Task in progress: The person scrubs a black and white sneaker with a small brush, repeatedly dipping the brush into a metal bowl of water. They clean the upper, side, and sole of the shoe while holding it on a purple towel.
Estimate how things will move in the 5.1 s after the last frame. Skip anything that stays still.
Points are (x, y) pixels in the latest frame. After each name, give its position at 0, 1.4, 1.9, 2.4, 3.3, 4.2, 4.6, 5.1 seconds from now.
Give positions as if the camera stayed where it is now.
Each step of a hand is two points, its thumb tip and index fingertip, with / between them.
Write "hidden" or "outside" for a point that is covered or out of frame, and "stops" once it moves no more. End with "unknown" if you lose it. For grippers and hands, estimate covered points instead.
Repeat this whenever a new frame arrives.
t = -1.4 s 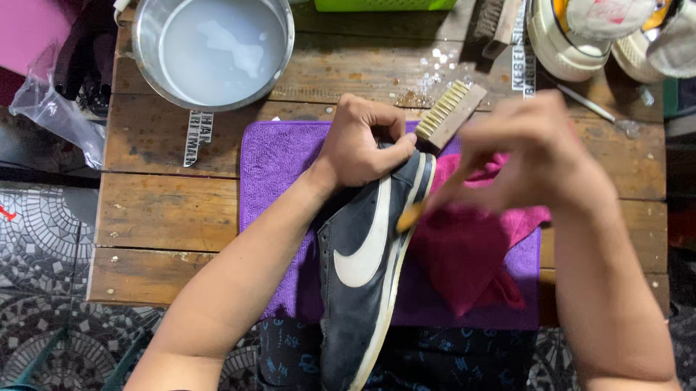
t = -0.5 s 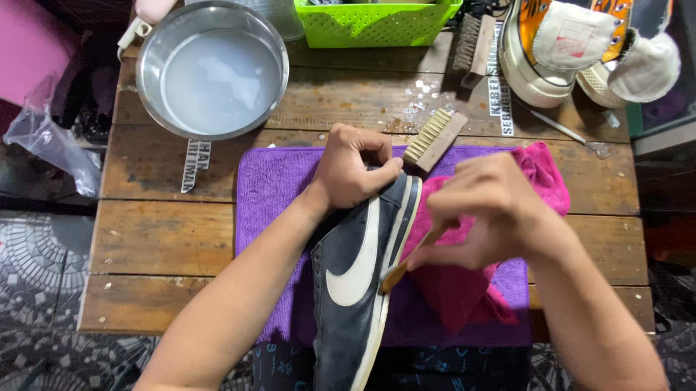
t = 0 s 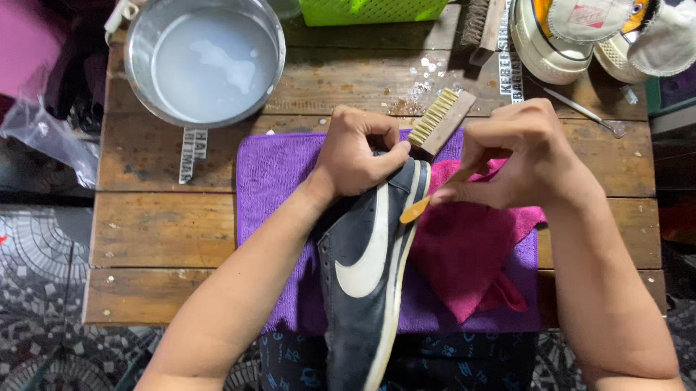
wooden toothbrush: (457, 182) (487, 112) (286, 54) (271, 68) (275, 69) (311, 69) (308, 78) (370, 72)
left hand: (407, 144)/(378, 159) (405, 142)/(385, 158) (400, 151)/(367, 163) (402, 170)/(408, 142) (405, 192)/(411, 161) (401, 176)/(390, 155) (396, 169)/(390, 134) (401, 177)/(391, 159)
right hand: (428, 203)/(475, 178) (477, 104)/(498, 114) (297, 55)/(303, 56) (290, 71)/(291, 75) (295, 73)/(295, 79) (325, 74)/(326, 75) (319, 82)/(321, 83) (379, 84)/(370, 80)

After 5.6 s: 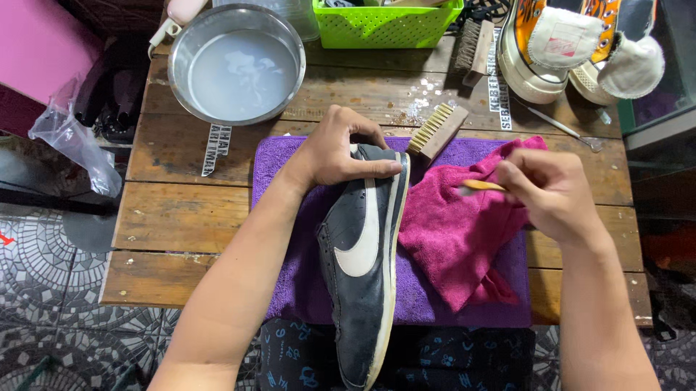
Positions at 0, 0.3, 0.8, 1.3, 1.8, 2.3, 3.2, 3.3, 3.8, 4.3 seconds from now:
wooden toothbrush: (502, 188) (452, 177) (428, 175) (417, 206) (434, 161) (426, 193) (430, 183) (442, 149) (439, 148) (438, 144)
left hand: (401, 168)/(383, 158) (400, 153)/(387, 159) (400, 158)/(398, 154) (398, 158)/(396, 153) (398, 157)/(397, 155) (399, 160)/(397, 156) (400, 157)/(397, 158) (396, 142)/(392, 159) (392, 141)/(385, 161) (389, 144)/(379, 162)
right hand: (498, 165)/(508, 193) (439, 145)/(470, 165) (428, 135)/(462, 159) (417, 166)/(448, 194) (442, 124)/(473, 151) (433, 154)/(463, 179) (429, 147)/(463, 173) (438, 119)/(471, 142) (435, 117)/(464, 138) (435, 116)/(464, 139)

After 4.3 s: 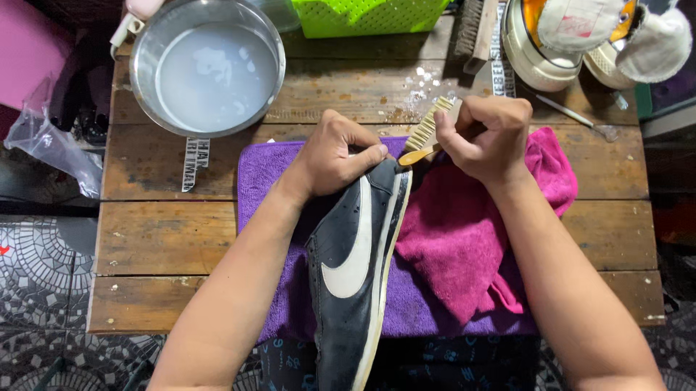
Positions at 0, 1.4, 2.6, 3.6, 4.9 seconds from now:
wooden toothbrush: (438, 147) (427, 175) (419, 218) (437, 155) (415, 234)
left hand: (384, 151)/(373, 170) (386, 152)/(385, 165) stops
right hand: (434, 116)/(466, 140) (412, 152)/(452, 162) (403, 193)/(445, 201) (440, 120)/(471, 150) (412, 191)/(443, 216)

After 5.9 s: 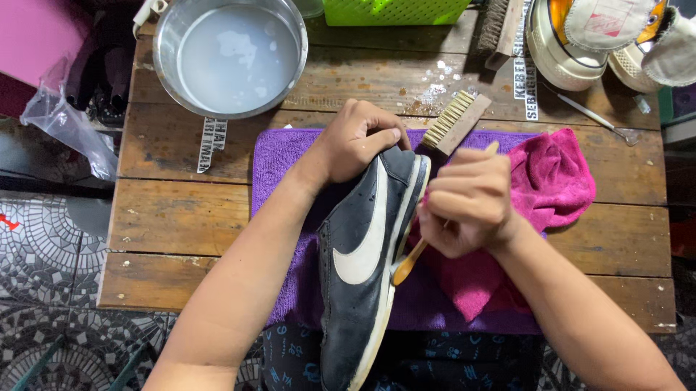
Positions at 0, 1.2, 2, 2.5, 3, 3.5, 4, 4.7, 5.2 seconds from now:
wooden toothbrush: (424, 243) (431, 201) (431, 226) (424, 245) (434, 195) (455, 162) (447, 171) (431, 200) (437, 226)
left hand: (402, 137)/(414, 151) (391, 139)/(407, 151) (386, 139)/(409, 152) (381, 140)/(404, 155) (380, 139)/(406, 153) (382, 138)/(407, 153) stops
right hand: (417, 204)/(436, 221) (449, 151)/(478, 186) (446, 179)/(460, 207) (423, 199)/(459, 220) (449, 151)/(469, 177) (469, 125)/(497, 158) (465, 136)/(472, 164) (440, 163)/(475, 189) (447, 186)/(477, 207)

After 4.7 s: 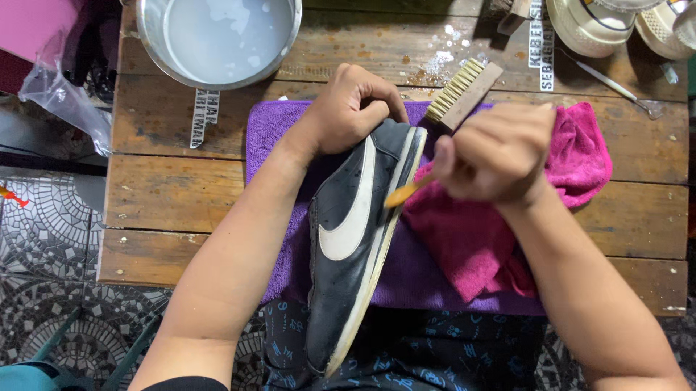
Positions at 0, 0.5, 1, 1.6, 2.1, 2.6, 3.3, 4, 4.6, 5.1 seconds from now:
black and white sneaker: (353, 237) (353, 234) (363, 212) stops
wooden toothbrush: (432, 177) (436, 204) (438, 179) (417, 213) (420, 187) (418, 241) (421, 221) (417, 224) (439, 136) (429, 173)
left hand: (383, 111)/(406, 127) (384, 106)/(404, 122) (369, 70)/(377, 87) (407, 91)/(388, 96) stops
right hand: (441, 137)/(479, 165) (448, 162)/(480, 185) (418, 161)/(459, 163) (393, 190)/(439, 195) (399, 160)/(444, 172) (394, 229)/(436, 221) (403, 205)/(440, 200) (396, 215)/(434, 205) (430, 110)/(471, 129) (416, 154)/(459, 163)

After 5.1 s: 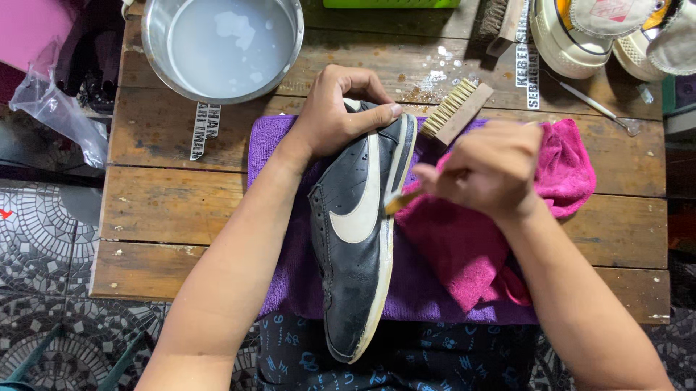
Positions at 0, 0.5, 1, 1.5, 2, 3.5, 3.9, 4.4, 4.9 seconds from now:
black and white sneaker: (358, 228) (358, 229) (359, 228) (358, 228) (360, 225) (357, 228) (358, 226) (363, 228) (375, 234)
wooden toothbrush: (426, 188) (444, 137) (446, 139) (445, 145) (432, 163) (420, 225) (423, 228) (411, 28) (293, 50)
left hand: (401, 110)/(389, 113) (402, 111)/(392, 114) (401, 113)/(391, 115) (402, 112)/(390, 114) (401, 111)/(391, 114) (402, 112)/(390, 115) (402, 111)/(389, 115) (401, 105)/(389, 111) (383, 107)/(368, 93)
right hand: (415, 170)/(454, 178) (453, 111)/(481, 140) (456, 115)/(484, 149) (468, 108)/(473, 143) (443, 124)/(470, 162) (404, 205)/(440, 215) (401, 205)/(443, 213) (419, 45)/(422, 34) (322, 63)/(302, 56)

